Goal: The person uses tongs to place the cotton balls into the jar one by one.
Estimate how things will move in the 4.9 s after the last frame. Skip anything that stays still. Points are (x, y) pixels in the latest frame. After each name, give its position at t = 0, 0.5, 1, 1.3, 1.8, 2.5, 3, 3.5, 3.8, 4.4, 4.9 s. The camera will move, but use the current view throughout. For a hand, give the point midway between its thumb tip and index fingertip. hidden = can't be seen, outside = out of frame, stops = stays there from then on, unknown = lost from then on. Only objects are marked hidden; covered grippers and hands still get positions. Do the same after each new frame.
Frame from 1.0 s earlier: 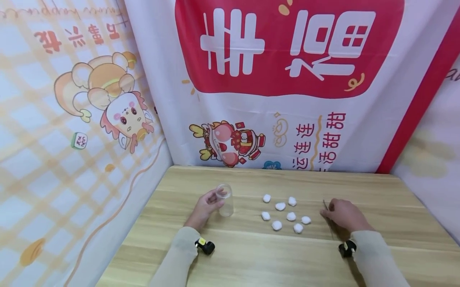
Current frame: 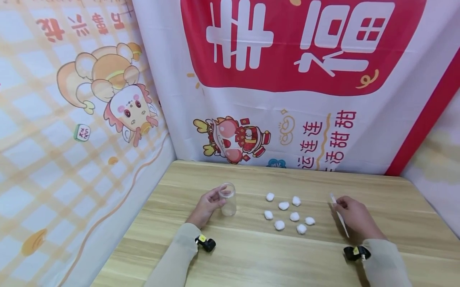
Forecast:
metal tweezers: (339, 214) (341, 208) (340, 205) (339, 201) (339, 198) (333, 198) (327, 200) stops
right hand: (331, 204) (334, 194) (336, 193) (336, 193) (337, 192) (331, 193) (325, 193) (321, 194) stops

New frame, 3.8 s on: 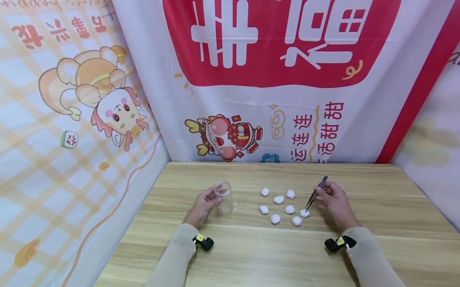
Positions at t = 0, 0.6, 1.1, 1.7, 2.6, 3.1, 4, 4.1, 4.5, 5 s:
metal tweezers: (316, 193) (316, 195) (319, 194) (322, 192) (318, 186) (318, 183) (313, 175) (312, 174) (308, 171) (301, 170)
white cotton ball: (305, 213) (305, 215) (307, 214) (307, 211) (304, 202) (303, 200) (297, 192) (296, 191) (291, 189) (284, 187)
right hand: (313, 186) (313, 188) (316, 188) (319, 185) (317, 180) (316, 176) (311, 168) (310, 167) (306, 166) (299, 164)

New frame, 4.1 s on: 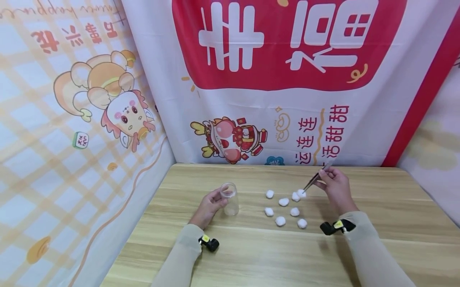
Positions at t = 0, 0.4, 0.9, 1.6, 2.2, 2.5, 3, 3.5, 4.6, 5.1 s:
metal tweezers: (318, 177) (313, 173) (306, 172) (298, 171) (291, 169) (286, 169) (281, 169) (275, 168) (262, 168) (255, 170)
white cotton ball: (302, 193) (297, 191) (290, 189) (281, 186) (275, 185) (271, 185) (265, 185) (258, 184) (245, 184) (239, 185)
right hand: (316, 170) (311, 169) (305, 166) (297, 164) (290, 162) (287, 162) (280, 162) (274, 161) (261, 163) (256, 163)

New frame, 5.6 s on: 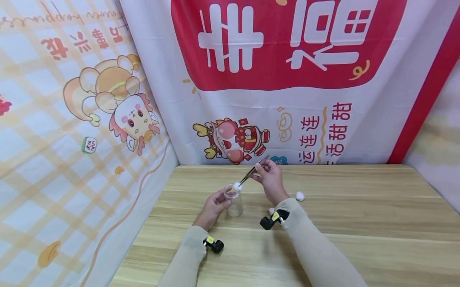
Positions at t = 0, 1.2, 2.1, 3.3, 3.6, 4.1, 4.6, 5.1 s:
metal tweezers: (254, 170) (247, 174) (246, 175) (248, 174) (249, 173) (251, 173) (254, 172) (259, 172)
white cotton ball: (237, 187) (231, 190) (231, 192) (233, 190) (234, 191) (233, 207) stops

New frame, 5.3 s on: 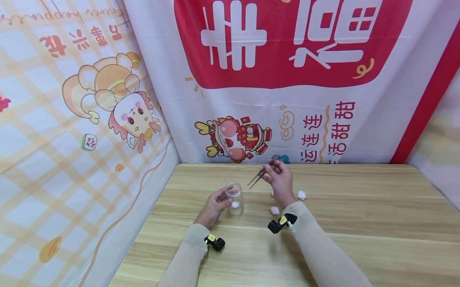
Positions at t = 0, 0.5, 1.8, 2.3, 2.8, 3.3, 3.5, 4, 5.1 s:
metal tweezers: (262, 171) (269, 171) (281, 176) (285, 179) (287, 183) (288, 187) (288, 188) (287, 190) (285, 193)
right hand: (264, 162) (269, 162) (281, 167) (285, 169) (287, 174) (286, 178) (286, 179) (285, 181) (283, 186)

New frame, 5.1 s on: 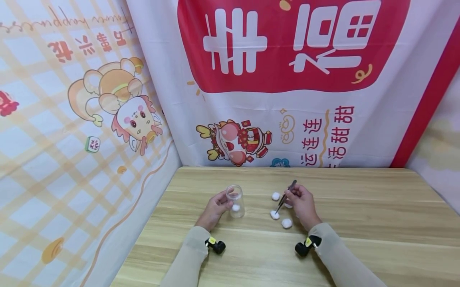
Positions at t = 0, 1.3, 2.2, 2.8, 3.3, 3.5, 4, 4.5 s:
metal tweezers: (285, 196) (287, 193) (288, 185) (287, 181) (287, 176) (287, 174) (285, 171) (282, 168)
white cotton ball: (275, 215) (276, 211) (276, 204) (275, 199) (274, 194) (273, 192) (271, 189) (268, 186)
right hand: (283, 189) (285, 185) (287, 178) (286, 173) (286, 169) (286, 167) (284, 164) (280, 160)

